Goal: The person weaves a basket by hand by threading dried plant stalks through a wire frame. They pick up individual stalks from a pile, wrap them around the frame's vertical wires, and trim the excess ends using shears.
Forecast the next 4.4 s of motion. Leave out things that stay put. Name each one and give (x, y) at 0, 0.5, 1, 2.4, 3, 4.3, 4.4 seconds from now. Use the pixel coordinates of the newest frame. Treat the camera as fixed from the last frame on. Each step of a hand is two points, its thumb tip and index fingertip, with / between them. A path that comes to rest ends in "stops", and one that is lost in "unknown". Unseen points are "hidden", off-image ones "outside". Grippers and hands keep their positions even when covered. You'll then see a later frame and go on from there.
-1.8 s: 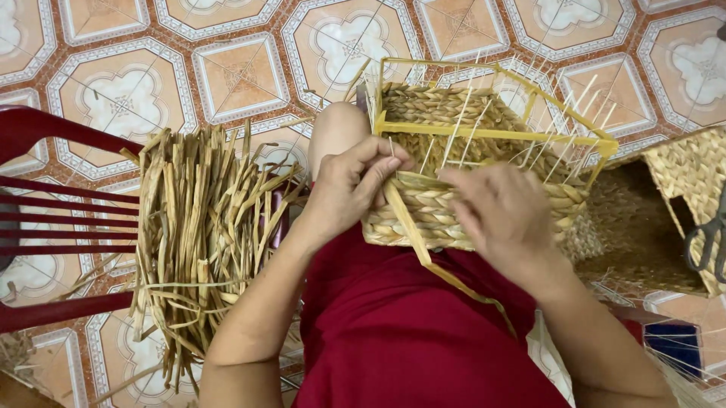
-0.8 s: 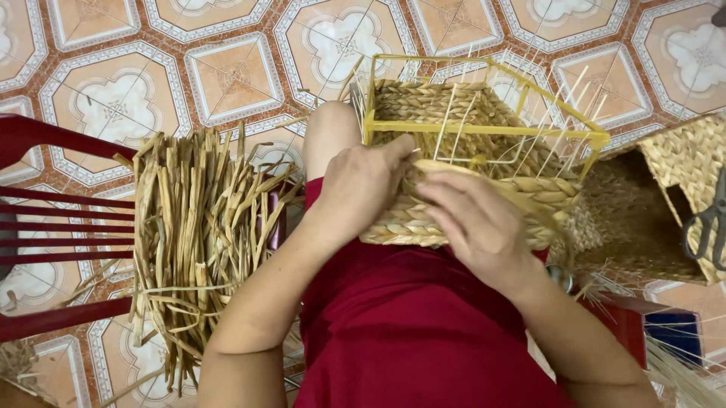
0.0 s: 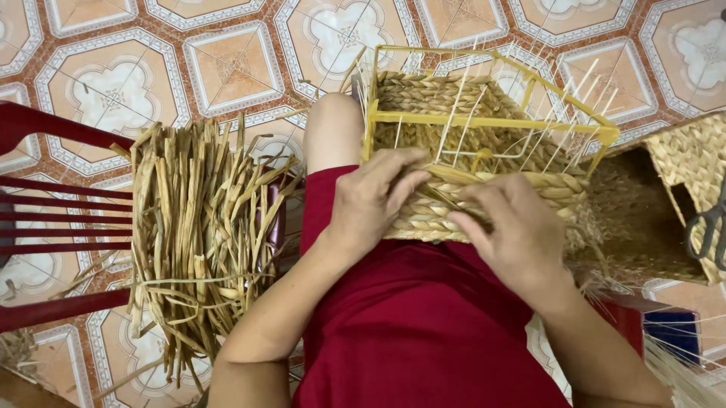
long dried plant stalk: (474, 179) (474, 178) (521, 237) (515, 186) (512, 187) (528, 191) (529, 191)
tapered dried plant stalk: (448, 202) (488, 226) (466, 227) (470, 224) (470, 224) (472, 238) (472, 241)
long dried plant stalk: hidden hidden hidden hidden (185, 215) (584, 226) (633, 228)
left hand: (418, 167)/(414, 150) (431, 178)/(424, 168) (414, 167)/(411, 160) (249, 184)/(245, 176) (191, 208)/(190, 209) (442, 171)/(442, 157) (441, 172)/(440, 162)
right hand: (457, 213)/(473, 196) (483, 186)/(483, 177) (443, 155)/(449, 140) (566, 196)/(568, 202) (559, 211)/(561, 213) (621, 263)/(629, 255) (592, 246)/(601, 238)

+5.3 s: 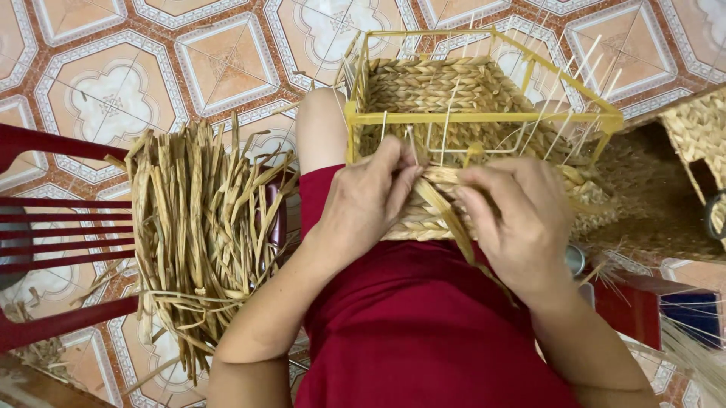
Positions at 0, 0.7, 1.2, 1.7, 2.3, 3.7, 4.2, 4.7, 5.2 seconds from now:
long dried plant stalk: (451, 176) (557, 105) (484, 234) (488, 227) (532, 181) (417, 135) (463, 140) (497, 120) (532, 65)
left hand: (415, 169)/(406, 161) (432, 174)/(424, 167) (445, 167)/(432, 167) (405, 158)/(410, 147) (460, 201)/(457, 174) (433, 210)/(436, 196) (435, 220)/(423, 214) (447, 185)/(443, 168) (482, 191)/(480, 162)
right hand: (449, 194)/(463, 178) (464, 177)/(464, 148) (478, 196)/(489, 171) (510, 194)/(525, 188) (601, 176)/(606, 163) (458, 155)/(457, 156) (461, 114)/(473, 119) (524, 62)/(506, 44) (501, 151)/(489, 158)

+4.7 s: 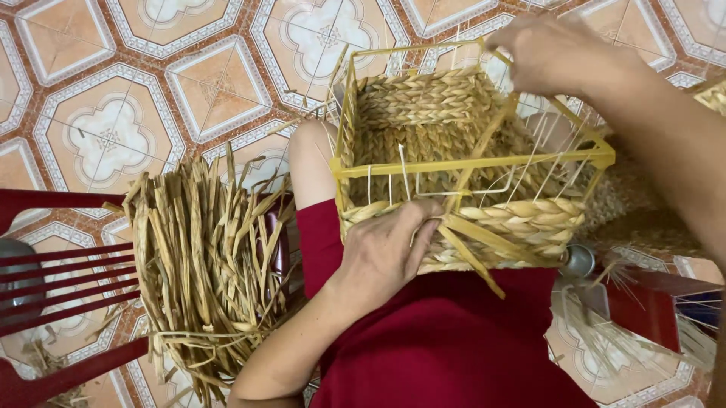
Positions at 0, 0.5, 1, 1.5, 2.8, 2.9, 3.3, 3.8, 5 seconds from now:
woven basket with yellow wire frame: (459, 164) (455, 157) (457, 153) (461, 156) (455, 186) (451, 174) stops
long dried plant stalk: (488, 136) (517, 89) (529, 81) (530, 149) (571, 306) (603, 291) (574, 263) (571, 285) (598, 215)
left hand: (439, 224)/(432, 211) (474, 230)/(469, 203) (475, 214)/(496, 199) (477, 222)/(474, 222) outside (555, 342)/(586, 344) (429, 225)/(438, 203) (439, 232)/(471, 212) (475, 211)/(469, 199)
right hand: (511, 77)/(491, 59) (492, 178)/(481, 183) (495, 161)/(463, 171) (527, 87)/(501, 76) (525, 276)/(522, 239) (555, 261)/(540, 232) (580, 264)/(552, 235) (481, 272)/(475, 251) (472, 245)/(478, 239)

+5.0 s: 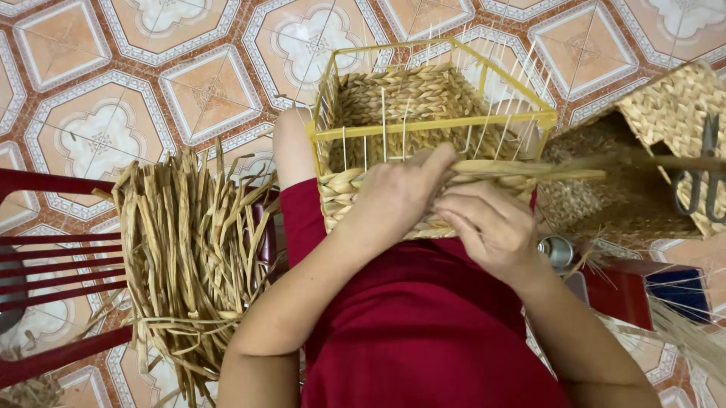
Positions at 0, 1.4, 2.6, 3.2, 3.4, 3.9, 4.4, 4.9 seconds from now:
long dried plant stalk: (556, 170) (548, 143) (535, 205) (544, 157) (599, 137) (601, 157) (535, 168) (575, 164)
left hand: (447, 175)/(441, 163) (454, 173)/(447, 168) (442, 179)/(444, 159) (490, 173)/(475, 169) (478, 168)/(467, 167) (490, 164)/(480, 158) (498, 162)/(508, 153) (474, 171)/(476, 148)
right hand: (443, 205)/(448, 196) (477, 163)/(476, 148) (498, 224)/(537, 177) (530, 188)/(542, 175) (511, 177)/(506, 157) (501, 188)/(519, 173) (529, 178)/(548, 172) (521, 228)/(526, 207)

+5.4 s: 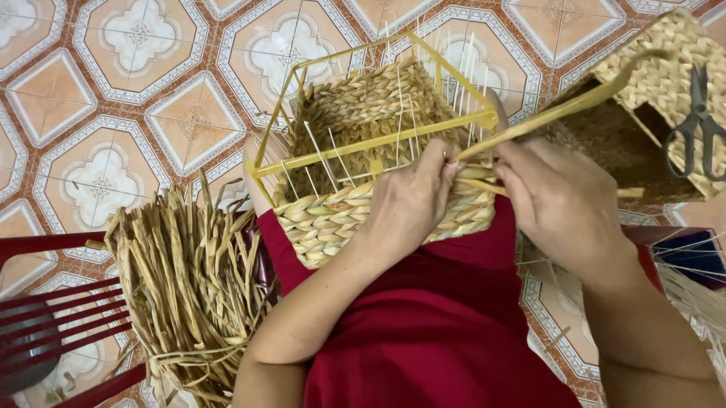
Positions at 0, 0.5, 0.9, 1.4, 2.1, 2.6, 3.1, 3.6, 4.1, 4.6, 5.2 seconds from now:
long dried plant stalk: (556, 113) (569, 191) (511, 163) (535, 197) (563, 112) (496, 122) (502, 127) (507, 132) (509, 203) (497, 176) (512, 98)
left hand: (458, 165)/(450, 160) (450, 170)/(451, 162) (457, 158)/(465, 152) (458, 155)/(463, 146) (488, 170)/(475, 164) (476, 163)/(459, 167) (468, 158)/(468, 156) (482, 174)/(484, 155) (494, 170)/(500, 154) (468, 167)/(478, 153) (458, 161)/(476, 140)
right hand: (498, 167)/(492, 148) (478, 161)/(478, 150) (507, 170)/(516, 136) (518, 157)/(517, 143) (550, 165)/(558, 165) (487, 151)/(492, 134) (496, 146)/(493, 124) (513, 141)/(514, 129) (565, 183)/(585, 160) (505, 194)/(501, 177) (486, 138)/(490, 129)

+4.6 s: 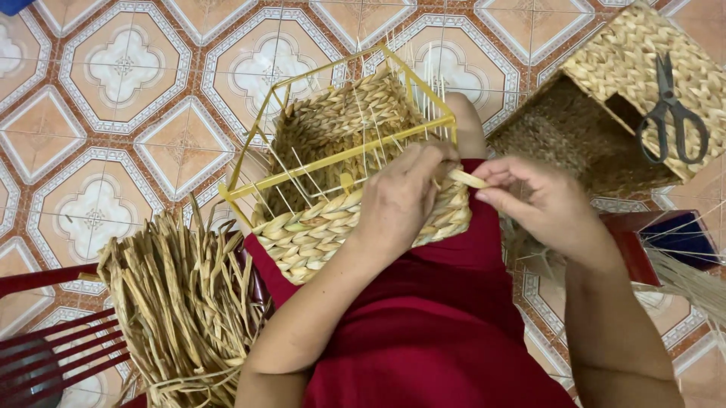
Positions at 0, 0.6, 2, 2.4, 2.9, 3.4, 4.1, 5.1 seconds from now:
long dried plant stalk: (471, 179) (477, 103) (410, 210) (386, 260) (388, 284) (392, 267) stops
left hand: (441, 172)/(447, 159) (430, 167)/(443, 147) (380, 248)/(386, 234) (394, 245)/(412, 240) (441, 178)/(438, 168) (390, 190)/(373, 183) (359, 215)/(348, 216) (301, 241)/(300, 234)
right hand: (482, 195)/(477, 179) (459, 142)/(462, 133) (456, 171)/(442, 150) (441, 159)/(436, 145) (454, 152)/(456, 135) (438, 156)/(444, 149) (447, 143)/(456, 127) (432, 127)/(443, 132)

